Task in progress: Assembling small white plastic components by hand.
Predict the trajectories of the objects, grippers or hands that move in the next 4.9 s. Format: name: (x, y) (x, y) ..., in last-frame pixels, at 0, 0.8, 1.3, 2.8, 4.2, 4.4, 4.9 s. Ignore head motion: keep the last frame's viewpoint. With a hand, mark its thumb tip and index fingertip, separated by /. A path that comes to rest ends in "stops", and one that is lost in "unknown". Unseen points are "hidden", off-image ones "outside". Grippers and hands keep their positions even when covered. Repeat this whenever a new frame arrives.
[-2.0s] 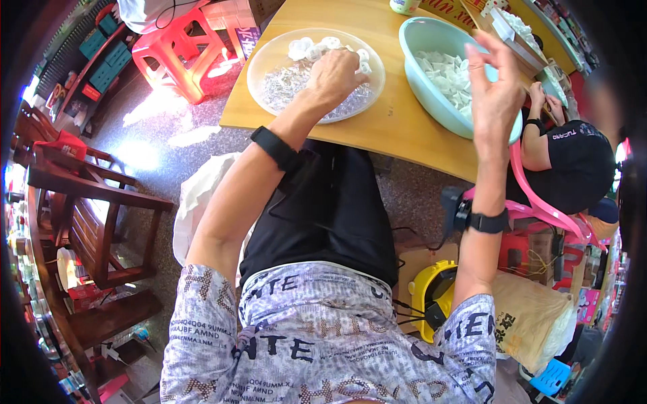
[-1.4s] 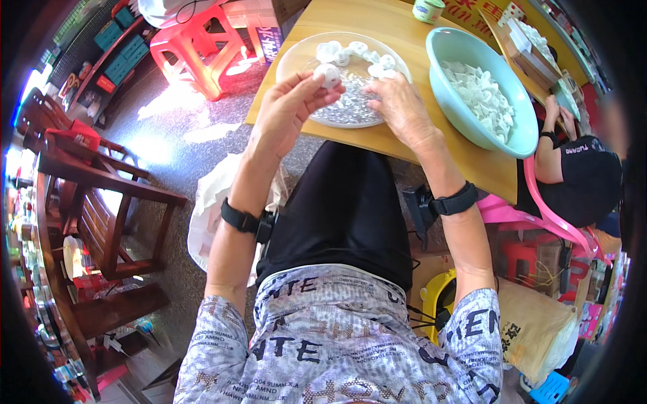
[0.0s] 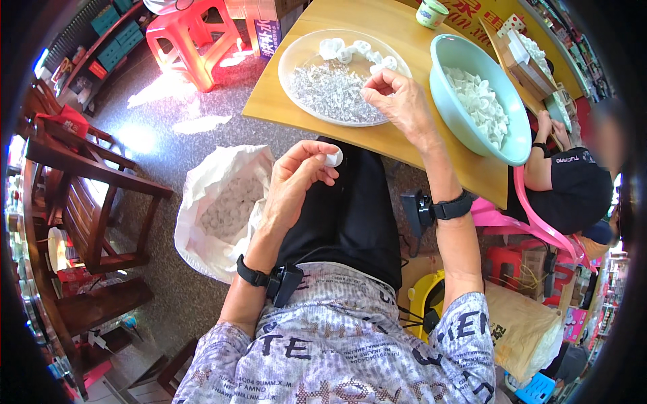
small metal pin: hidden (347, 126) (336, 147) hidden hidden hidden hidden
left hand: (320, 156)/(331, 150) (324, 153)/(332, 139) (331, 158)/(337, 150) (330, 157)/(335, 132) (337, 168)/(336, 135) (337, 172)/(335, 142) (343, 175)/(339, 143)
right hand: (363, 92)/(369, 91) (359, 121)/(356, 121) (348, 142)/(346, 142) (348, 158)/(350, 153) (350, 162)/(351, 156) (351, 164)/(352, 159) (358, 163)/(357, 159)

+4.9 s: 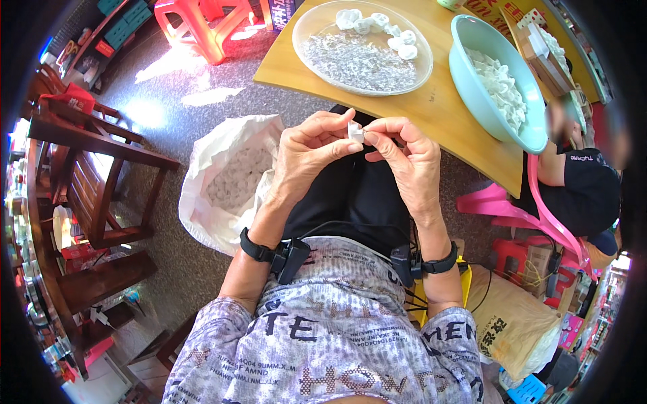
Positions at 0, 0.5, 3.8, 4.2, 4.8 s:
white round plastic cap: (356, 132) (458, 82) hidden hidden hidden
left hand: (355, 147)/(352, 114) (346, 133)/(345, 102) unknown
right hand: (371, 134)/(370, 131) (474, 88)/(471, 85) (574, 223)/(575, 209) (522, 89)/(515, 76) (387, 43)/(393, 36)

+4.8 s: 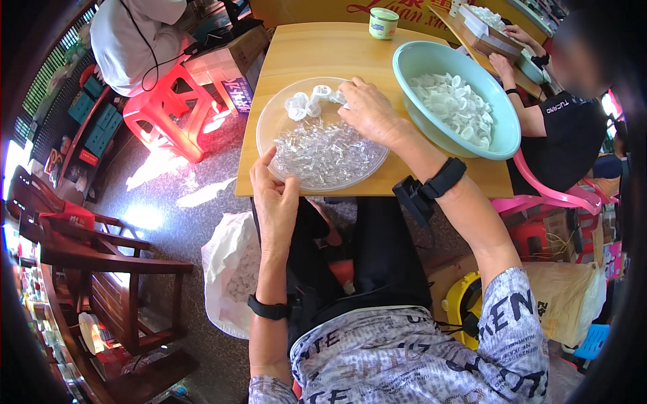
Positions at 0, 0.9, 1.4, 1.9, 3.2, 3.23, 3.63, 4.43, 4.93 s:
white round plastic cap: hidden hidden (316, 129) (333, 203) (324, 221) (324, 220) (322, 221) (323, 219) (330, 225)
left hand: (290, 180)/(274, 152) (301, 170)/(276, 147) (292, 198)/(270, 176) (327, 215)/(320, 190) (322, 230)/(316, 206) (322, 230)/(317, 206) (321, 230)/(314, 208) (324, 231)/(316, 203) (330, 235)/(326, 212)
right hand: (343, 107)/(346, 96) (303, 118)/(304, 109) (332, 138)/(336, 132) (353, 211)/(356, 205) (351, 133)/(354, 128) (348, 135)/(351, 131) (353, 135)/(357, 131) (358, 136)/(353, 132) (356, 189)/(348, 184)

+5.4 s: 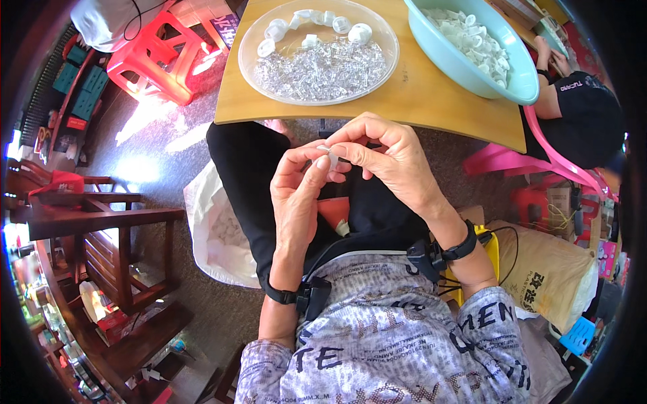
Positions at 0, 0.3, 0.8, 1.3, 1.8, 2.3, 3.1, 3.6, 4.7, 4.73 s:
white round plastic cap: (330, 159) (323, 151) (318, 148) (321, 149) (323, 151) (324, 154) (341, 123) hidden hidden hidden
white round plastic cap: (266, 47) (266, 47) (266, 47) (266, 47) (266, 47) (266, 47) (266, 47) (265, 45) (320, 130) (322, 132)
left hand: (322, 160)/(325, 153) (316, 157)/(317, 136) (316, 156)/(312, 127) (321, 158)/(316, 127) (324, 163)/(313, 129) (327, 168)/(317, 133) (346, 136)/(326, 89) (277, 48)/(264, 38) (310, 134)/(312, 118) (313, 136)/(316, 121)
right hand: (341, 148)/(334, 145) (347, 144)/(343, 138) (339, 153)/(337, 145) (342, 154)/(339, 145) (346, 152)/(344, 144) (347, 153)/(346, 146) (368, 117)/(367, 114) (476, 4)/outside (356, 52)/(357, 50) (357, 52)/(356, 50)

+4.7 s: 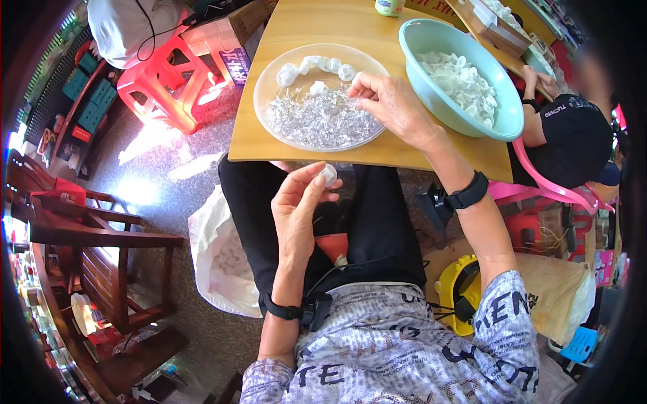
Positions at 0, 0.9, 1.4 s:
white round plastic cap: (328, 175) (337, 177) (338, 190)
small metal pin: hidden (343, 155) (333, 178)
left hand: (320, 178)/(322, 164) (326, 184)/(331, 165) (327, 189)/(333, 176)
right hand: (359, 99)/(359, 97) (356, 159)/(349, 152) (347, 180)/(340, 174)

